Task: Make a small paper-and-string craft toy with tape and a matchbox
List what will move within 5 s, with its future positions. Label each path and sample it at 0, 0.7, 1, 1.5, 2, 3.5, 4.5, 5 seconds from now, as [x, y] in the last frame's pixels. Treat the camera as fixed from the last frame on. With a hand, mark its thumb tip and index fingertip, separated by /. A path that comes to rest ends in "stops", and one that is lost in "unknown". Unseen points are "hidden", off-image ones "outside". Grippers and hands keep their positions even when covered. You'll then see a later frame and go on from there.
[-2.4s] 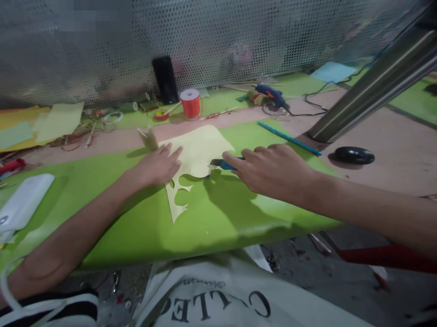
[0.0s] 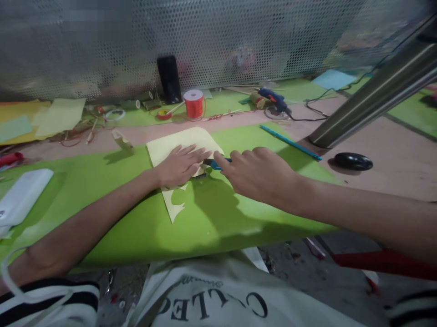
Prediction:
pale yellow paper sheet with cutouts: [181, 147] [168, 149] [163, 149] [165, 151] [163, 153] [181, 148] [185, 158] [173, 159]
blue utility knife: [217, 164] [211, 165] [207, 166] [206, 167] [205, 171] [242, 141] stops
left hand: [201, 166]/[210, 152] [197, 172]/[200, 151] [196, 182]/[197, 152] [203, 178]/[198, 152] [204, 179]/[198, 151] [188, 156]/[190, 160] [184, 151]/[196, 148] [134, 130]/[129, 109]
right hand: [235, 168]/[218, 156] [223, 169]/[211, 157] [219, 169]/[207, 157] [225, 170]/[207, 156] [223, 178]/[207, 162] [193, 157]/[191, 160] [202, 158]/[190, 140] [198, 143]/[202, 148]

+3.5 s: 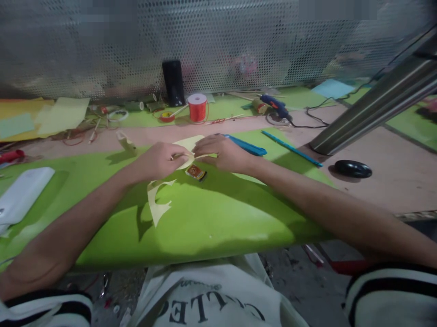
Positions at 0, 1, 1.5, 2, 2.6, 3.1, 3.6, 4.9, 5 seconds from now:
pale yellow paper sheet with cutouts: [184, 150] [190, 160] [178, 161] [175, 145] stops
small yellow paper tube toy: [126, 142] [126, 142] [126, 142] [125, 139] [191, 141] [194, 143] [193, 150] [206, 170] [207, 172]
small yellow paper disc: hidden hidden [209, 144] [203, 161] [215, 126] [211, 137] [204, 137] [203, 161] [206, 161]
left hand: [191, 158]/[192, 163] [188, 153]/[200, 151] [138, 131]/[134, 110] [133, 150]/[131, 132] [190, 157]/[181, 136] [196, 159]/[176, 142] [199, 167]/[199, 146] [211, 165]/[209, 164] [208, 160]/[207, 165]
right hand: [196, 159]/[193, 162] [205, 160]/[193, 142] [202, 146]/[206, 150] [199, 160]/[199, 164] [220, 128]/[228, 134] [213, 142]/[218, 145] [208, 153]/[209, 150] [211, 163]/[201, 162] [211, 162]/[202, 163]

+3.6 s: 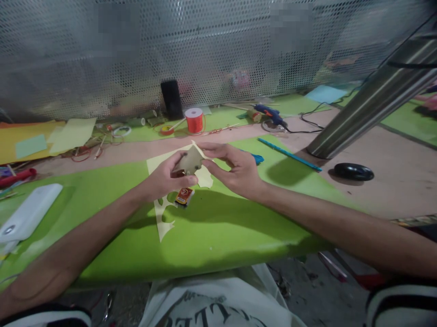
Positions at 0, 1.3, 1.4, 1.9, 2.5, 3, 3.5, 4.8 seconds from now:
small yellow paper tube toy: [189, 162] [202, 181] [203, 183] [205, 183] [208, 182] stops
small yellow paper disc: [199, 150] [200, 172] [203, 171] [203, 168] [202, 171] [203, 170] [204, 171] [206, 173]
left hand: [196, 178]/[196, 157] [208, 175]/[206, 174] [205, 170]/[204, 175] [204, 167]/[200, 174] [208, 179]/[205, 175] [211, 180]/[204, 178] [209, 181]/[205, 177] [210, 181]/[208, 171]
right hand: [202, 164]/[204, 161] [207, 174]/[198, 173] [207, 173]/[199, 173] [206, 171]/[199, 171] [204, 171]/[199, 170] [204, 172]/[203, 172] [207, 174]/[207, 174] [210, 175]/[205, 169]

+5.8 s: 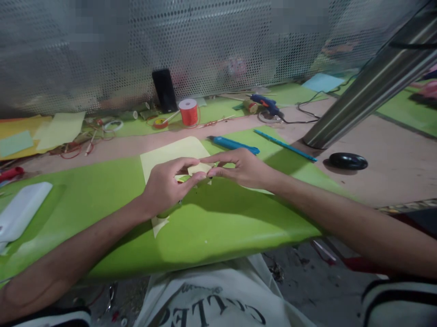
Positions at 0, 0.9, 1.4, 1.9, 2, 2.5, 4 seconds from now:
left hand: [206, 176]/[200, 164] [197, 177]/[202, 169] [195, 175]/[201, 168] [194, 175]/[202, 169] [195, 175]/[201, 170] [194, 174]/[196, 170] [196, 179]/[196, 171]

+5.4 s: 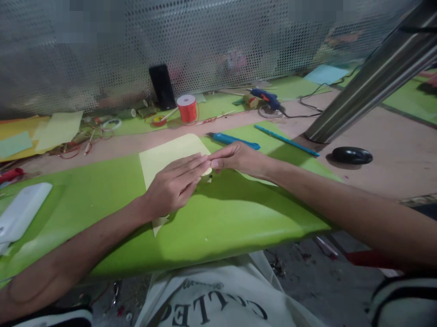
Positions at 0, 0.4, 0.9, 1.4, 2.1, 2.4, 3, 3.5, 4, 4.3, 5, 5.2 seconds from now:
red tape roll: [159, 121] [159, 121] [159, 121] [159, 121] [154, 120] [152, 93] [198, 104] [326, 152] [296, 163] [244, 197] [235, 202] [238, 202]
left hand: [198, 180]/[213, 165] [202, 176]/[213, 165] [203, 177]/[216, 163] [204, 174]/[214, 163] [205, 175]/[214, 162] [208, 176]/[213, 160] [201, 177]/[201, 150] [176, 160]/[183, 150] [238, 207]/[244, 187] [247, 200]/[231, 202] [239, 216]/[226, 219] [235, 222]/[227, 218]
right hand: [205, 169]/[201, 164] [208, 169]/[206, 165] [212, 176]/[202, 172] unknown

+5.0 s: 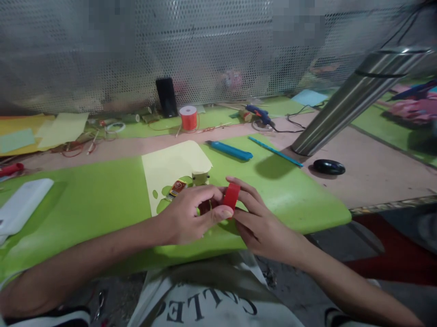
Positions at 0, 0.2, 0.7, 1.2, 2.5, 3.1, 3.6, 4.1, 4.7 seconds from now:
red tape roll: [231, 198] [233, 198] [235, 202] [236, 197] [239, 220] [239, 219] [240, 216] [239, 215] [236, 214]
left hand: [234, 211]/[222, 215] [230, 217]/[223, 214] [225, 221]/[224, 217] [225, 216]/[223, 216] [234, 231]/[228, 216] [234, 233]/[228, 222] [233, 230]/[230, 213] [233, 227]/[229, 210] [232, 225]/[226, 212]
right hand: [235, 217]/[218, 220] [230, 228]/[215, 217] [224, 218]/[212, 209] [233, 212]/[223, 201] [239, 214]/[234, 226] [236, 214]/[235, 227] [238, 211]/[235, 224] [236, 209]/[234, 223] [235, 209]/[233, 223]

